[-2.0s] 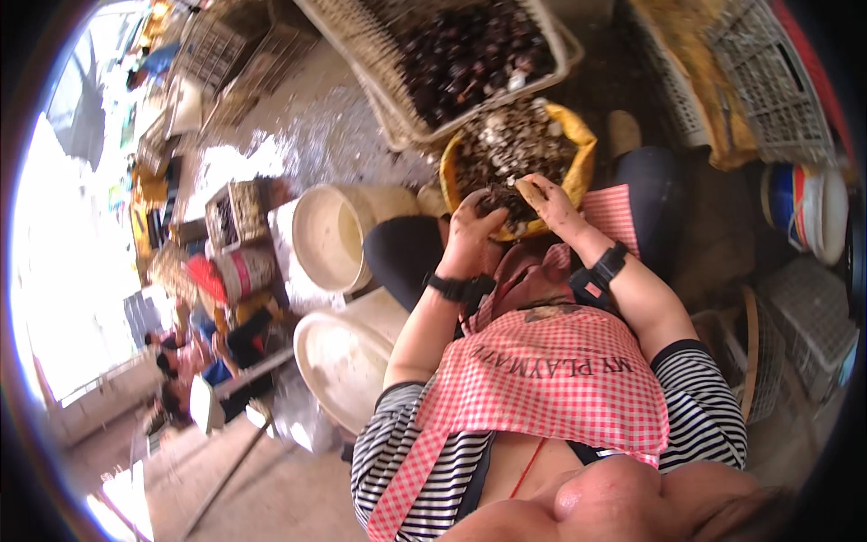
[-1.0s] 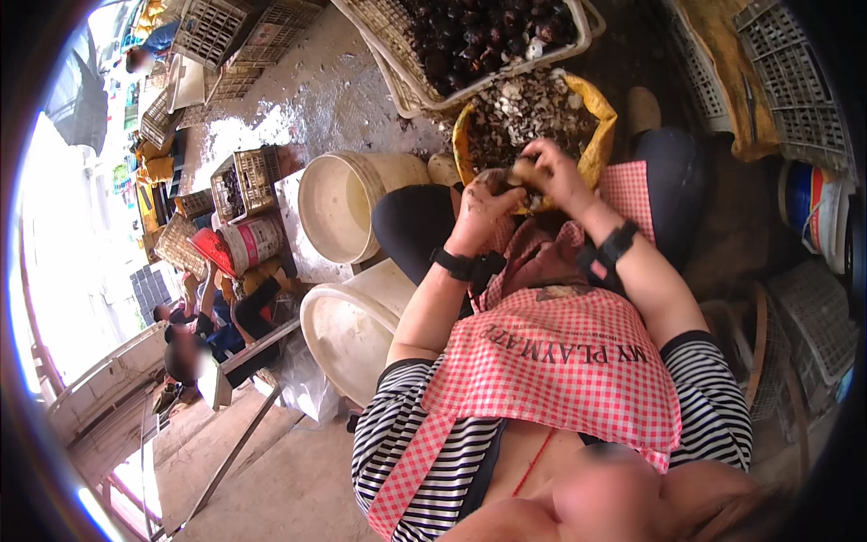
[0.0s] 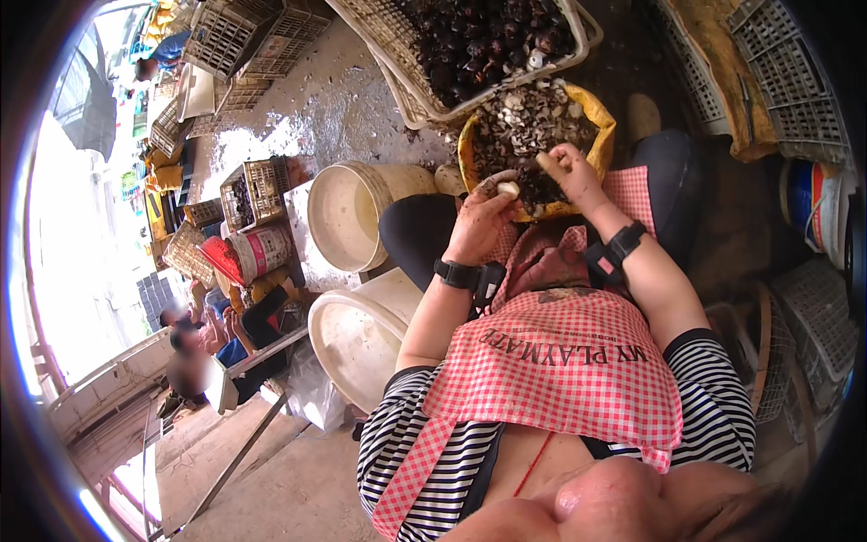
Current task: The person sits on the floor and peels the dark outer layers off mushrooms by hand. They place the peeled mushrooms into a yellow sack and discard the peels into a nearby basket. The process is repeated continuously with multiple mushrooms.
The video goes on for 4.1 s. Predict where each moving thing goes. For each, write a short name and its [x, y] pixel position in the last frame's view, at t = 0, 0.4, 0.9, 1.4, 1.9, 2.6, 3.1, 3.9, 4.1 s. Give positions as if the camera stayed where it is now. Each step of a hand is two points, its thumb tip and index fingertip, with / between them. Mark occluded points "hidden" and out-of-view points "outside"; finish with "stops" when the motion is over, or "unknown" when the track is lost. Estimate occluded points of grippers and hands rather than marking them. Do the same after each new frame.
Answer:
small peeling knife: [532, 160] [509, 186] [522, 167] [530, 160] [514, 180] [508, 190] [529, 160] [522, 175] [526, 172]
left hand: [505, 190]/[511, 176] [507, 195]/[512, 177] [507, 194]/[513, 176] [510, 197]/[516, 179] [523, 201]/[528, 191] [526, 208]/[528, 202] [514, 197]/[519, 192] stops
right hand: [538, 161]/[549, 156] [518, 188]/[527, 171] [533, 168]/[538, 158] [537, 159]/[548, 154] [523, 181]/[532, 163] [514, 192]/[520, 179] [536, 158]/[541, 163] [529, 180]/[537, 165] [535, 174]/[546, 160]

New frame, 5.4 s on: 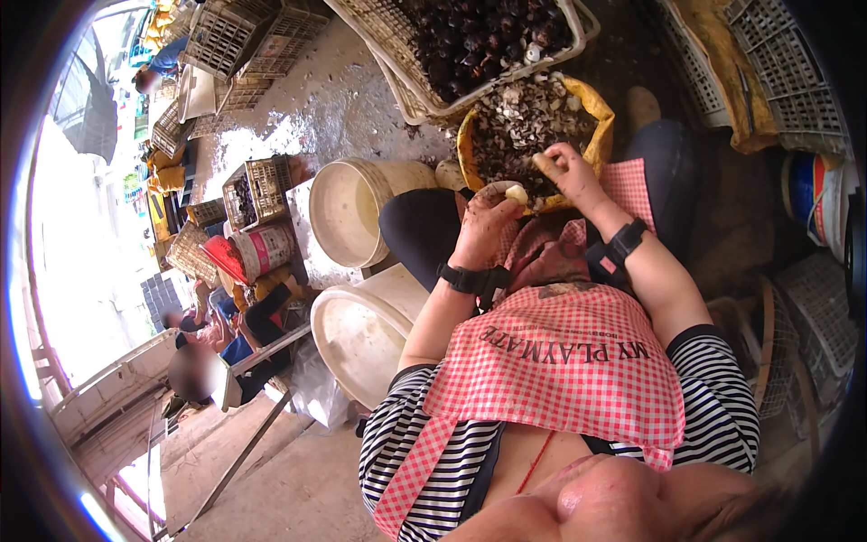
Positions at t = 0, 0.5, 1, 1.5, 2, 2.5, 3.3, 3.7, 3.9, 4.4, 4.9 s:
small peeling knife: [530, 161] [544, 151] [536, 157] [522, 169] [525, 185] [539, 162] [517, 169] [508, 177] [513, 178] [506, 186] [499, 196]
dark round bulb (mushroom or water chestnut): hidden hidden hidden [515, 181] [491, 175] [502, 184] [509, 193] [512, 194] [512, 194] [509, 198] [506, 204]
left hand: [514, 198]/[518, 189] [473, 117]/[472, 104] [444, 95]/[432, 83] [530, 193]/[514, 157] [501, 172]/[498, 163] [512, 197]/[505, 163] [524, 209]/[521, 190] [525, 217]/[528, 195] [524, 204]/[523, 179] [530, 209]/[525, 188] [527, 208]/[518, 185]
right hand: [536, 161]/[545, 158] [547, 154]/[545, 160] [538, 159]/[535, 163] [526, 168]/[516, 169] [529, 180]/[522, 186] [545, 160]/[537, 160] [525, 172]/[533, 158] [517, 177]/[513, 178] [523, 180]/[519, 178] [515, 187]/[524, 165] [507, 201]/[511, 176]

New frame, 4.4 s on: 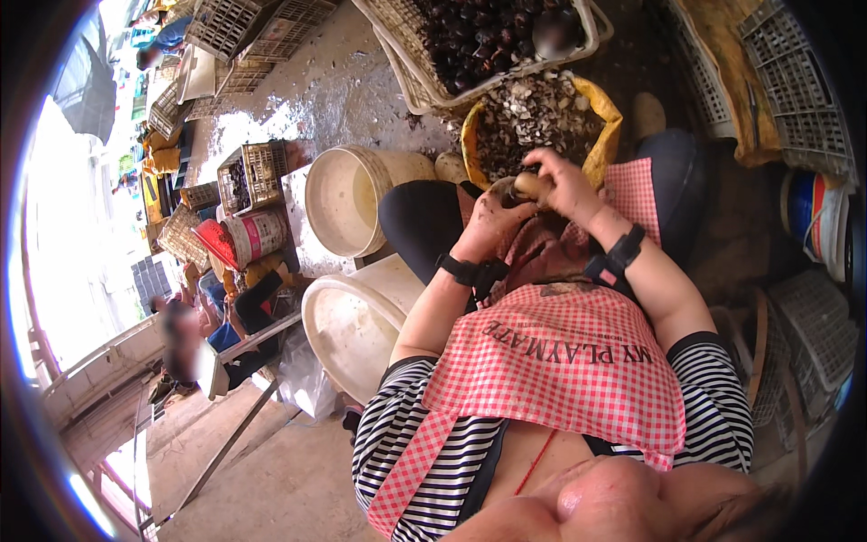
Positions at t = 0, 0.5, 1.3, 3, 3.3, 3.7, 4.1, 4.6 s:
small peeling knife: [511, 182] [503, 191] [517, 175] [516, 186] [529, 176] [527, 185] [539, 167] [534, 182]
left hand: [534, 206]/[530, 185] [531, 205]/[523, 182] [520, 221]/[524, 196] [525, 220]/[521, 194] [518, 207]/[507, 178] [518, 207]/[508, 177] [519, 196]/[520, 189] [531, 203]/[535, 176]
right hand: [520, 183]/[529, 161] [511, 197]/[515, 172] [525, 173]/[533, 165] [527, 185]/[530, 177] [535, 175]/[540, 179] [535, 185]/[543, 187] [550, 159]/[535, 169] [539, 178]/[529, 188]

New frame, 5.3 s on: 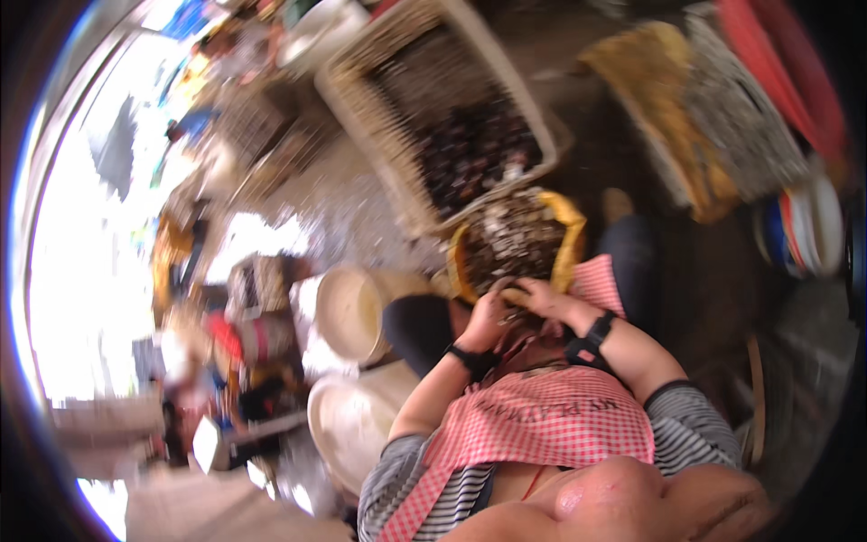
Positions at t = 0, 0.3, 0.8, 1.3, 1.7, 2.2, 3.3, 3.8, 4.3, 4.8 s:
small peeling knife: [504, 291] [509, 274] [503, 282] [506, 270] [505, 270] [513, 270] [497, 294] [515, 272] [511, 277] [493, 300]
left hand: [526, 310]/[519, 281] [521, 307]/[517, 287] [512, 304]/[513, 287] [508, 299]/[507, 281] [507, 297]/[503, 278] [507, 297]/[502, 279] [513, 312]/[509, 291] [512, 315]/[510, 295] [509, 321]/[515, 308] [511, 319]/[513, 303]
right hand: [506, 290]/[502, 286] [510, 272]/[500, 280] [511, 281]/[513, 275] [512, 275]/[521, 265] [511, 272]/[518, 266] [514, 271]/[524, 265] [504, 291]/[510, 273] [513, 277]/[526, 263] [514, 278]/[528, 265] [502, 299]/[507, 277]

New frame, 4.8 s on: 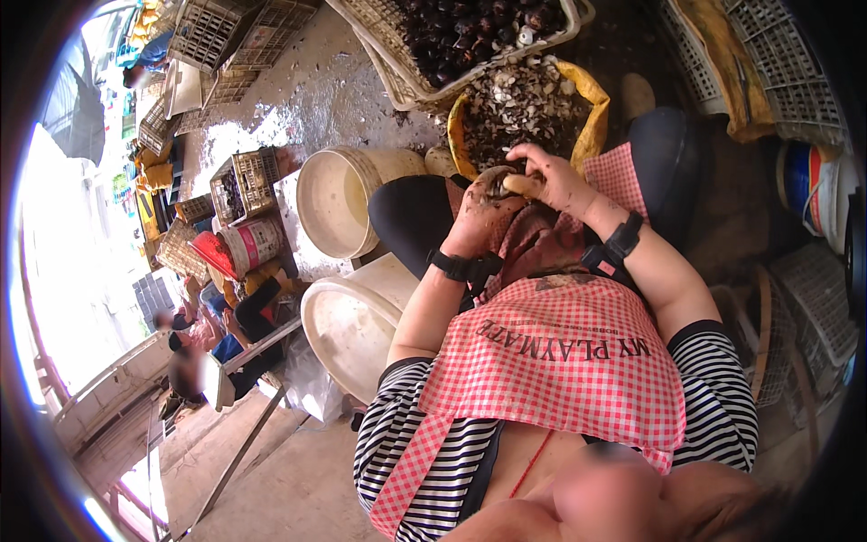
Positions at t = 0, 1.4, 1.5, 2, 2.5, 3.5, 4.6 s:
small peeling knife: [500, 180] [498, 169] [498, 169] [489, 176] [506, 160] [516, 152] [507, 153]
dark round bulb (mushroom or water chestnut): [504, 188] [498, 182] [500, 183] [495, 183] [498, 175] [495, 182] [481, 172]
left hand: [521, 204]/[525, 185] [523, 193]/[511, 170] [524, 192]/[514, 170] [513, 195]/[506, 178] [514, 189]/[509, 170] [513, 196]/[500, 170] [497, 183]/[484, 161]
right hand: [512, 180]/[517, 153] [512, 166]/[521, 146] [510, 170]/[521, 146] [504, 174]/[510, 156] [511, 165]/[522, 146] [519, 156]/[530, 142] [514, 157]/[521, 151]

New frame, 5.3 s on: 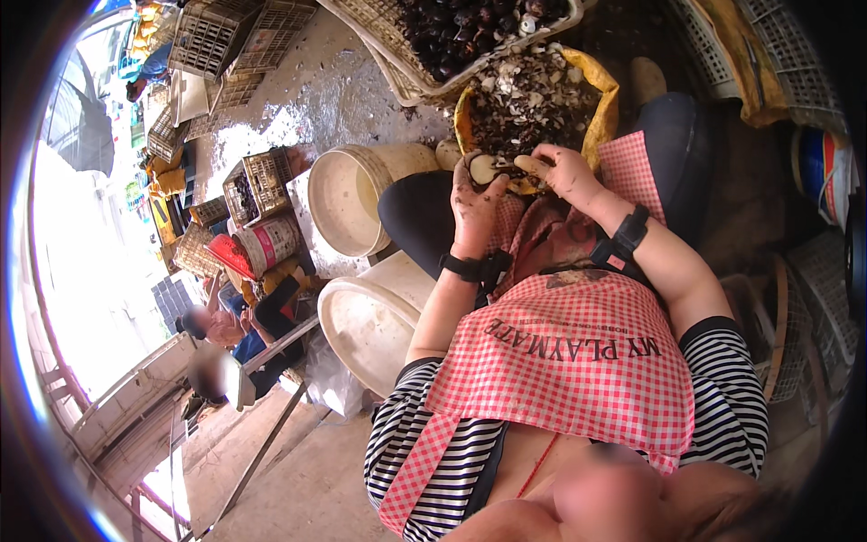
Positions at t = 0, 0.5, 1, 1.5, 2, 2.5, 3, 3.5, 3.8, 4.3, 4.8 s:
small peeling knife: [509, 161] [507, 167] [537, 127] [522, 144] [526, 136] [516, 151] [482, 2] [152, 321] [411, 105] [537, 127] [514, 170]
dark round bulb (mushroom or water chestnut): [482, 169] [496, 175] [516, 179] [511, 175] [509, 171] [513, 177] [510, 181] [509, 188] [513, 182] stops
left hand: [504, 176]/[483, 152] [493, 179]/[494, 156] [511, 181]/[516, 157] [503, 176]/[505, 156] [503, 176]/[508, 150] [500, 179]/[508, 157] [499, 182]/[507, 165] [494, 192]/[499, 172] [501, 184]/[507, 161] [513, 176]/[519, 156] [528, 190]/[531, 170]
right hand: [520, 164]/[531, 165] [518, 166]/[528, 154] [536, 135]/[547, 135] [529, 147]/[539, 137] [534, 142]/[543, 134] [529, 156]/[538, 139] [506, 27]/[466, 64] [177, 293]/[222, 280] [455, 105]/[438, 111] [539, 136]/[553, 133] [526, 163]/[541, 135]

